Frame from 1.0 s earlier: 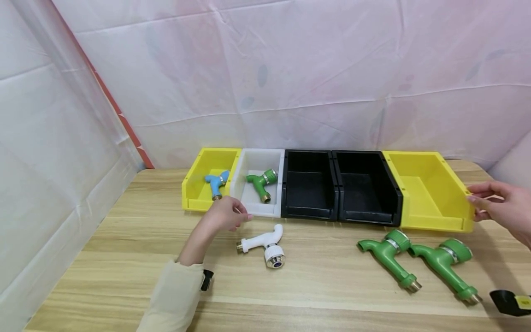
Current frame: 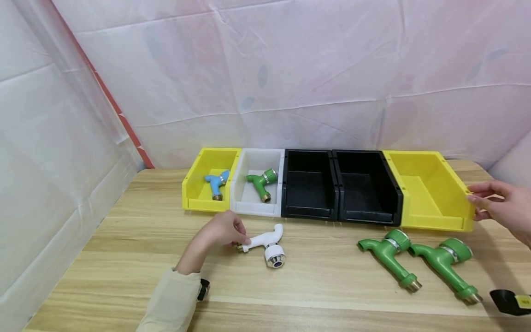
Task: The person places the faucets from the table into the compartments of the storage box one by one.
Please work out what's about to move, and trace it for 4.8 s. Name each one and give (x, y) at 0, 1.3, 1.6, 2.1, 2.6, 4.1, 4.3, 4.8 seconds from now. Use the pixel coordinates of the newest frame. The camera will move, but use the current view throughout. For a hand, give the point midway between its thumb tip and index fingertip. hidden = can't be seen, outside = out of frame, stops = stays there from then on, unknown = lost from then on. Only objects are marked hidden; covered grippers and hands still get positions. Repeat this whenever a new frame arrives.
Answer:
white plastic faucet: (268, 240) (268, 240) (268, 240) (268, 242) (270, 236) (278, 213) (281, 209) (291, 203)
left hand: (253, 243) (254, 251) (254, 252) (254, 253) (254, 251) (266, 236) (271, 233) (283, 225)

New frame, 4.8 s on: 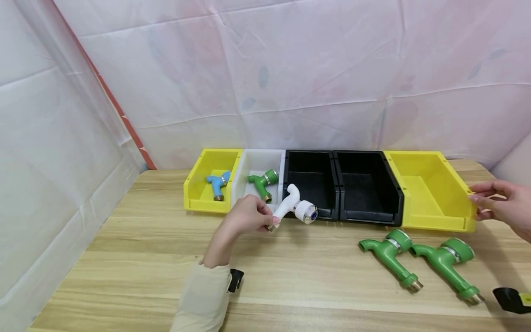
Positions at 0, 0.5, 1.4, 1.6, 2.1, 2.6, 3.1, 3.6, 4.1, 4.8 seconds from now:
white plastic faucet: (291, 203) (298, 195) (309, 184) (310, 182) (314, 178) (317, 176) (317, 176) (315, 175) (313, 174) (310, 171)
left hand: (284, 225) (293, 217) (309, 205) (310, 203) (317, 197) (322, 192) (323, 191) (323, 190) (323, 189) (320, 179)

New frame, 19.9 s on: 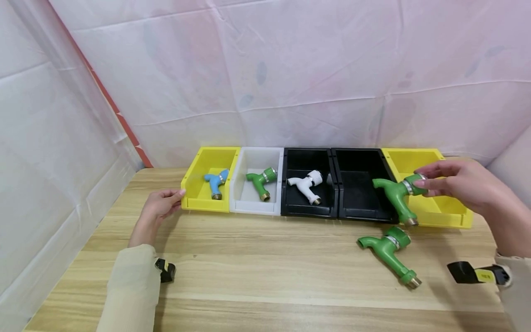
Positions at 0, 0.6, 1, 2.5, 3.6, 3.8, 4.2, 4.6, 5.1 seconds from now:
green plastic faucet: (397, 193) (375, 181) (367, 175) (350, 182) stops
right hand: (429, 177) (404, 165) (394, 161) (370, 169) (376, 170) (378, 171) (379, 172) (381, 174) (384, 181)

